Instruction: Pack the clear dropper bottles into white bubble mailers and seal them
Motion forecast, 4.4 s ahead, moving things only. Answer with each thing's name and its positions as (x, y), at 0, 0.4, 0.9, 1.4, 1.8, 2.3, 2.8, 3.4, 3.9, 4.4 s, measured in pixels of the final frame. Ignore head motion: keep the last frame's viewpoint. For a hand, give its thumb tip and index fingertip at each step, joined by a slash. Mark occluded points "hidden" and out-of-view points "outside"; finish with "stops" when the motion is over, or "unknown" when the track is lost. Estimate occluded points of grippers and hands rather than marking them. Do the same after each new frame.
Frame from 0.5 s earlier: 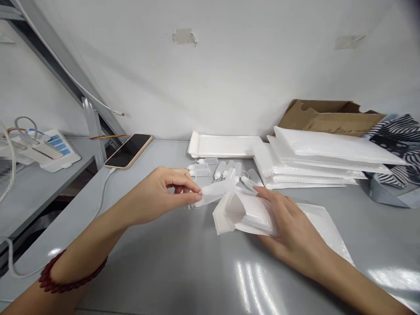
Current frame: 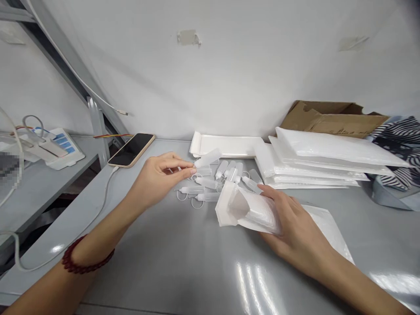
white bubble mailer: (283, 220) (283, 224) (283, 225) (283, 225) (283, 238) (277, 232) (278, 235) (282, 237) (313, 250) (399, 145)
clear dropper bottle: (207, 160) (225, 211) hidden hidden hidden hidden hidden hidden hidden hidden
left hand: (198, 172)/(198, 173) (208, 210)/(214, 216) (191, 183)/(195, 184) (191, 195)/(186, 196) (221, 228)/(226, 238) (225, 218)/(213, 235) (219, 227)/(201, 240) (224, 230)/(222, 240) (239, 238)/(248, 233) (306, 169)/(288, 185)
right hand: (265, 221)/(257, 189) (259, 224)/(253, 192) (262, 224)/(256, 192) (261, 223)/(255, 193) (256, 236)/(244, 203) (257, 233)/(253, 200) (240, 255)/(224, 236) (248, 265)/(227, 249) (284, 302)/(253, 264) unknown

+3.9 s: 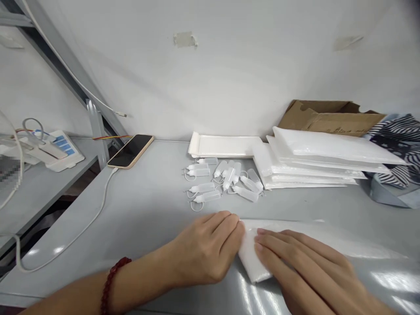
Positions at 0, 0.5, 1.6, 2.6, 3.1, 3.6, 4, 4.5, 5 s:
white bubble mailer: (308, 248) (388, 143) (344, 138) stops
white bubble mailer: (225, 145) (225, 145) (225, 146) (223, 145) (189, 135) (257, 222) (246, 244) (275, 244) (279, 260)
left hand: (235, 237)/(245, 231) (300, 168)/(283, 184) (195, 142)/(191, 142) (191, 139)/(187, 137) (162, 126)/(161, 129) (180, 186)/(175, 185) (190, 210)/(183, 206) (226, 239)/(207, 228) (242, 283)/(230, 273)

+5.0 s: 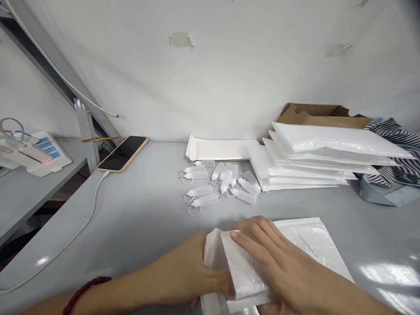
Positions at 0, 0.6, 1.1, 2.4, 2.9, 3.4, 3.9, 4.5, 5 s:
white bubble mailer: (279, 265) (281, 246) (282, 246) (277, 250) (280, 248) (278, 246) (276, 253) (289, 245) (296, 248)
clear dropper bottle: (206, 200) (207, 201) (212, 233) hidden hidden hidden hidden hidden hidden
clear dropper bottle: (200, 191) (200, 191) (200, 191) (200, 191) (201, 195) (213, 246) hidden hidden hidden
left hand: (243, 292)/(231, 281) (199, 205)/(194, 202) (196, 243)/(188, 240) (210, 221)/(214, 228) (191, 199)/(192, 200) (190, 254)/(189, 252) (218, 260)/(211, 271) (220, 214)/(224, 201) (221, 207)/(223, 197)
right hand: (259, 287)/(229, 236) (261, 256)/(233, 218) (258, 259)/(232, 218) (251, 268)/(228, 223) (252, 259)/(231, 218) (253, 258)/(230, 215) (254, 273)/(224, 226) (257, 249)/(238, 210) (254, 250)/(236, 210)

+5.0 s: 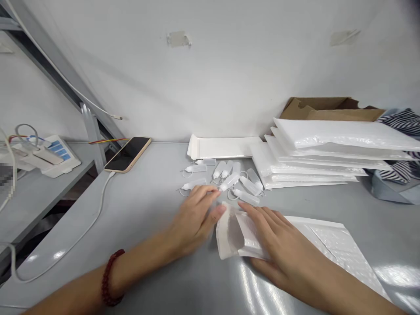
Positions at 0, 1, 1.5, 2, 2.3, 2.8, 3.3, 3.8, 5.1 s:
white bubble mailer: (299, 247) (295, 246) (286, 251) (290, 251) (289, 254) (298, 256) (299, 254) (300, 255) (289, 242)
clear dropper bottle: (229, 182) (235, 243) (234, 248) (238, 256) hidden hidden hidden hidden hidden
left hand: (221, 205)/(224, 195) (222, 247)/(227, 254) (228, 242)/(233, 244) (232, 247)/(246, 262) (227, 246)/(236, 257) (242, 268)/(264, 260) (251, 280)/(273, 280) (227, 230)/(220, 234) (222, 243)/(228, 247)
right hand: (256, 248)/(237, 208) (253, 250)/(236, 208) (249, 263)/(228, 219) (254, 261)/(231, 215) (254, 265)/(232, 216) (256, 265)/(232, 215) (254, 267)/(233, 216) (248, 262)/(234, 215) (247, 264)/(229, 251)

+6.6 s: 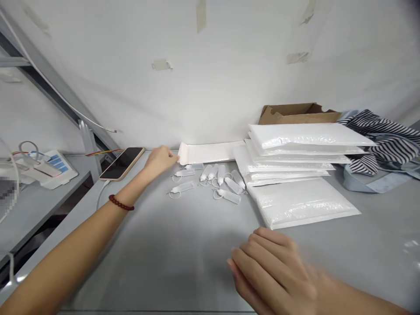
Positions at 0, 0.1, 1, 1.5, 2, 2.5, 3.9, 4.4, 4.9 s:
white bubble mailer: (212, 152) (212, 153) (190, 182) (237, 212) (262, 222) (264, 231) (275, 226) (273, 230) (274, 225)
clear dropper bottle: (183, 187) (183, 187) (183, 187) (183, 187) (183, 187) (183, 187) (208, 227) hidden hidden
clear dropper bottle: (186, 173) (186, 173) (186, 173) (186, 173) (186, 173) (186, 173) (186, 173) (186, 173) (189, 184)
left hand: (185, 160)/(182, 165) (184, 157)/(178, 164) (132, 158)/(126, 160) (173, 178)/(167, 187) (198, 238)/(204, 217) (205, 257)/(198, 255) (196, 229)/(199, 230) (179, 186)/(187, 184) (184, 190)/(183, 187)
right hand: (235, 256)/(234, 266) (235, 253)/(233, 265) (261, 200)/(255, 203) (245, 203)/(243, 184) (229, 241)/(223, 194) (232, 253)/(214, 208) (231, 230)/(216, 197) (231, 236)/(216, 203) (231, 230)/(220, 196)

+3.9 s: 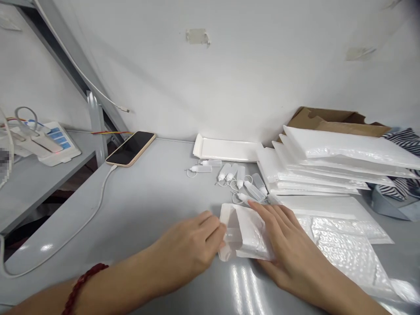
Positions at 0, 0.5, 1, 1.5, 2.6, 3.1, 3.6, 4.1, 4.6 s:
white bubble mailer: (302, 243) (300, 247) (302, 243) (302, 243) (296, 246) (296, 238) (296, 242) (291, 251) (292, 252)
clear dropper bottle: (201, 169) (201, 169) (208, 183) (231, 230) (232, 238) (238, 225) hidden hidden hidden
clear dropper bottle: (212, 163) (212, 163) (212, 163) (212, 163) (212, 169) (214, 183) (236, 229) hidden hidden
left hand: (221, 239)/(221, 238) (200, 185)/(209, 184) (208, 190)/(205, 187) (233, 237)/(238, 231) (201, 177)/(204, 177) (191, 181)/(195, 184) (217, 227)/(225, 236) (236, 269)/(236, 291) (227, 248)/(235, 264)
right hand: (258, 243)/(247, 205) (258, 250)/(246, 212) (259, 244)/(252, 205) (255, 243)/(250, 205) (253, 248)/(246, 210) (257, 238)/(255, 200) (256, 243)/(253, 204) (253, 264)/(241, 224) (251, 264)/(240, 223)

